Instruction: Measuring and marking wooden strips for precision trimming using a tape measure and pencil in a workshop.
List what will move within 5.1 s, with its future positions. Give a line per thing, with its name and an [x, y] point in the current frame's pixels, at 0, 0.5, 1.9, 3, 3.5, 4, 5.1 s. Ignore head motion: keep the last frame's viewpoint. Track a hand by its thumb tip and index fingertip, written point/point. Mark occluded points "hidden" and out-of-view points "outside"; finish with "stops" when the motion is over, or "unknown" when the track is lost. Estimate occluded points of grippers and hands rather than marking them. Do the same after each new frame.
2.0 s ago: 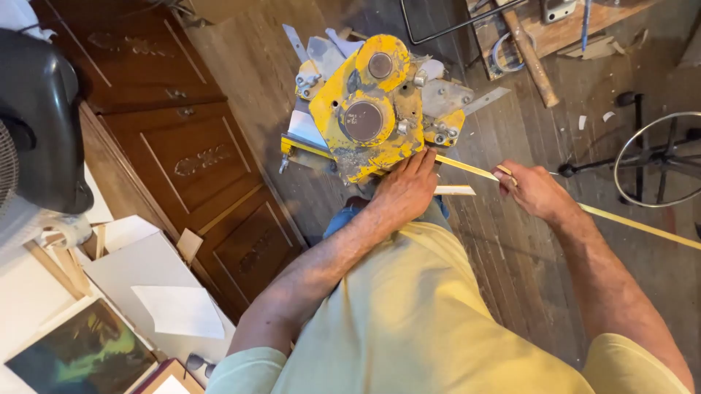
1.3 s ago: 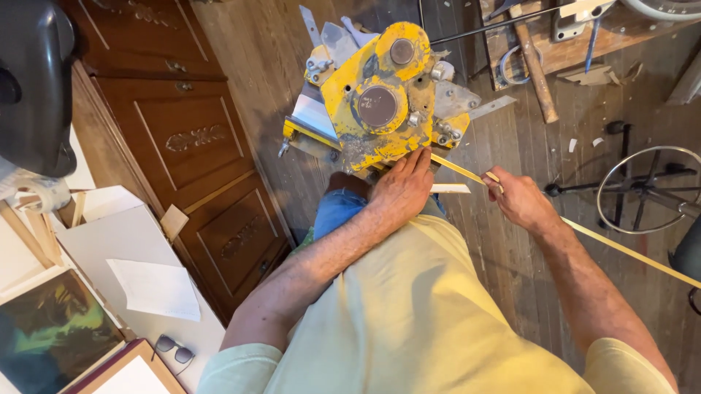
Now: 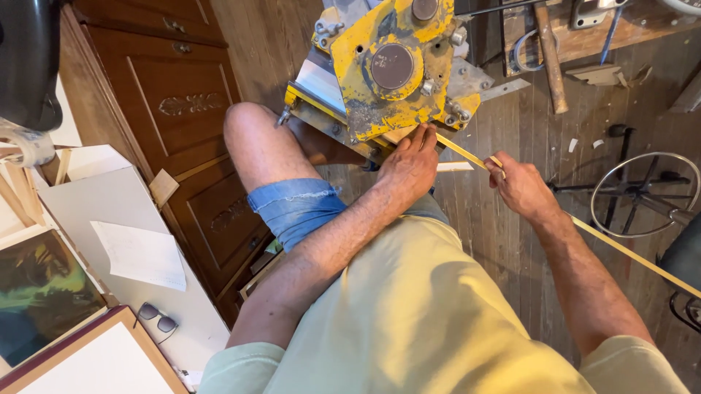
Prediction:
long gold wooden strip: [575, 221] [573, 223] [504, 244] [493, 204] [485, 204] [487, 205] [496, 208]
short white molding piece: [451, 166] [450, 166] [386, 202] [332, 106] [335, 107] stops
left hand: [433, 162]/[427, 152] [433, 163]/[426, 152] [368, 182]/[363, 183] [316, 103]/[308, 93] [308, 101]/[312, 104] [314, 99]/[317, 101] [319, 96]/[329, 98]
right hand: [490, 166]/[491, 177] [491, 166]/[490, 178] [438, 210]/[443, 206] [441, 161]/[446, 161] [439, 162]/[441, 165] [441, 166]/[444, 170] [456, 166]/[460, 182]

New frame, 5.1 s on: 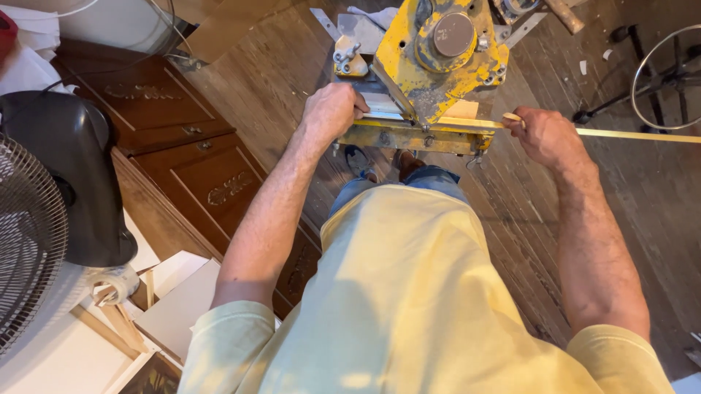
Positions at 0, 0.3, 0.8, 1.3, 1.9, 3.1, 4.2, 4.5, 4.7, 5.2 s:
long gold wooden strip: [578, 132] [581, 131] [522, 122] [514, 121] [521, 114] [522, 111] [520, 112] stops
right hand: [510, 119]/[520, 132] [508, 121]/[522, 132] [473, 114]/[478, 119] [487, 93]/[487, 114] [482, 94]/[483, 117] [482, 95]/[481, 119] [485, 96]/[484, 120] stops

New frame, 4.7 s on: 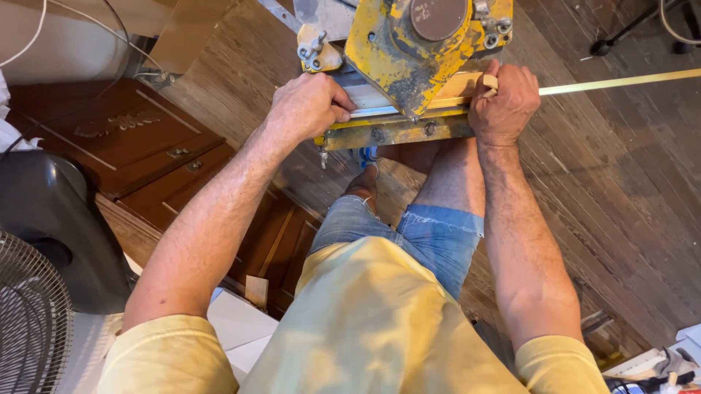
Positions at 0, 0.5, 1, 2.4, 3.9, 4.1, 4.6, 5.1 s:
long gold wooden strip: [544, 91] [544, 93] [541, 96] [557, 93] [607, 78] [563, 84] stops
short white molding piece: [370, 113] [371, 113] [370, 114] [351, 126] [331, 95] [332, 94] [309, 99] [305, 97]
left hand: [349, 116]/[353, 110] [349, 117]/[352, 112] [349, 117]/[351, 113] [333, 132]/[335, 118] [307, 101]/[314, 91] [307, 99]/[317, 90] [306, 101]/[313, 96] [291, 105]/[280, 94]
right hand: [493, 65]/[496, 93] [497, 65]/[498, 92] [496, 64]/[498, 89] [487, 65]/[490, 90] [543, 86]/[536, 112] [419, 170]/[407, 172] [330, 116]/[320, 102] [339, 114]/[334, 100]

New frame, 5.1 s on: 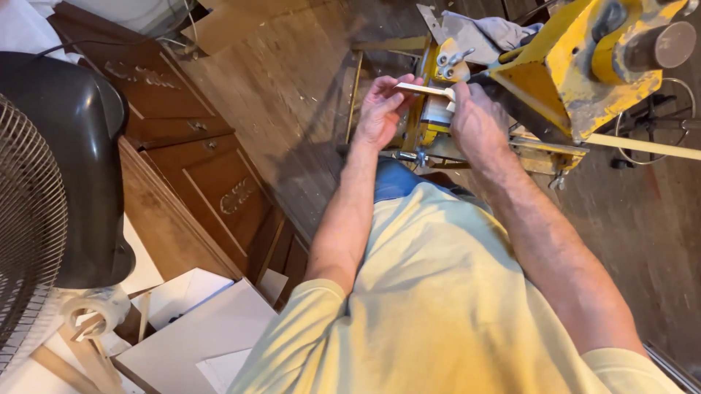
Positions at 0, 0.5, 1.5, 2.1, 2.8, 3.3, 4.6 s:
short white molding piece: [423, 90] [424, 90] [432, 91] [433, 86] [449, 85] [440, 83] [442, 82]
left hand: [402, 94]/[396, 82] [404, 90]/[401, 80] [433, 83]/[432, 80] [419, 87]/[427, 82] [419, 84]/[427, 79] [419, 85]/[428, 79] [426, 83]/[433, 78]
right hand: [456, 113]/[450, 100] [459, 114]/[455, 100] [456, 109]/[455, 105] [459, 96]/[453, 93] [448, 96]/[444, 79] [450, 96]/[448, 80] [453, 101]/[447, 83]

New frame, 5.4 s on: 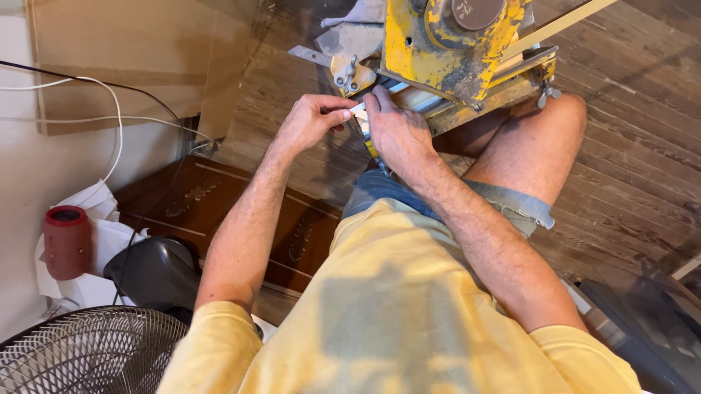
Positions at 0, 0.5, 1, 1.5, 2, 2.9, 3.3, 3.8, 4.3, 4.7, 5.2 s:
long gold wooden strip: [561, 24] [561, 24] [561, 24] [561, 24] [561, 24] [561, 24] [561, 24] outside outside outside outside
short white molding piece: [361, 107] [363, 107] [398, 167] [467, 187] [564, 192] outside outside outside outside hidden hidden
short white and gold molding piece: hidden hidden [406, 161] [527, 197] [644, 181] outside outside hidden hidden hidden hidden
left hand: [350, 116]/[355, 104] [349, 116]/[355, 103] [366, 191]/[357, 171] [439, 205]/[435, 182] [535, 200]/[530, 180] [653, 100]/[617, 83] outside/[700, 47] [552, 176]/[537, 168] [558, 95]/[552, 71] [554, 71]/[523, 28] [564, 57]/[524, 24]
right hand: [379, 119]/[368, 105] [375, 114]/[367, 103] [415, 185]/[406, 170] [488, 190]/[504, 166] [571, 206]/[559, 179] outside [689, 39]/[693, 61] [646, 8]/outside outside outside outside

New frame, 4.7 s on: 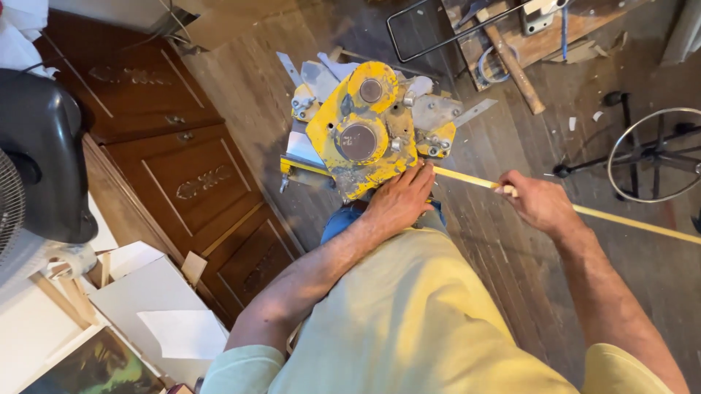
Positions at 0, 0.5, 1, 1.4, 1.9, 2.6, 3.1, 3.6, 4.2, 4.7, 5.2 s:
long gold wooden strip: [578, 209] [598, 214] [600, 213] [590, 204] [589, 206] [580, 203] [580, 196] [623, 242] [572, 236] [549, 256] [522, 241]
left hand: [432, 210]/[432, 170] [440, 206]/[434, 168] [444, 205]/[432, 164] [431, 215]/[432, 164] [433, 213]/[428, 163] [432, 214]/[428, 165] [446, 216]/[437, 169] [450, 221]/[449, 207] [357, 233]/[350, 219] [377, 256]/[379, 229] [346, 232]/[350, 224]
right hand: [503, 194]/[505, 186] [493, 187]/[487, 187] [468, 177]/[476, 187] [440, 163]/[452, 182] [437, 166]/[453, 182] [440, 165]/[455, 181] [452, 171]/[462, 177] [460, 201]/[475, 223] [452, 227]/[459, 236] [439, 246]/[439, 250] [405, 239]/[412, 231]

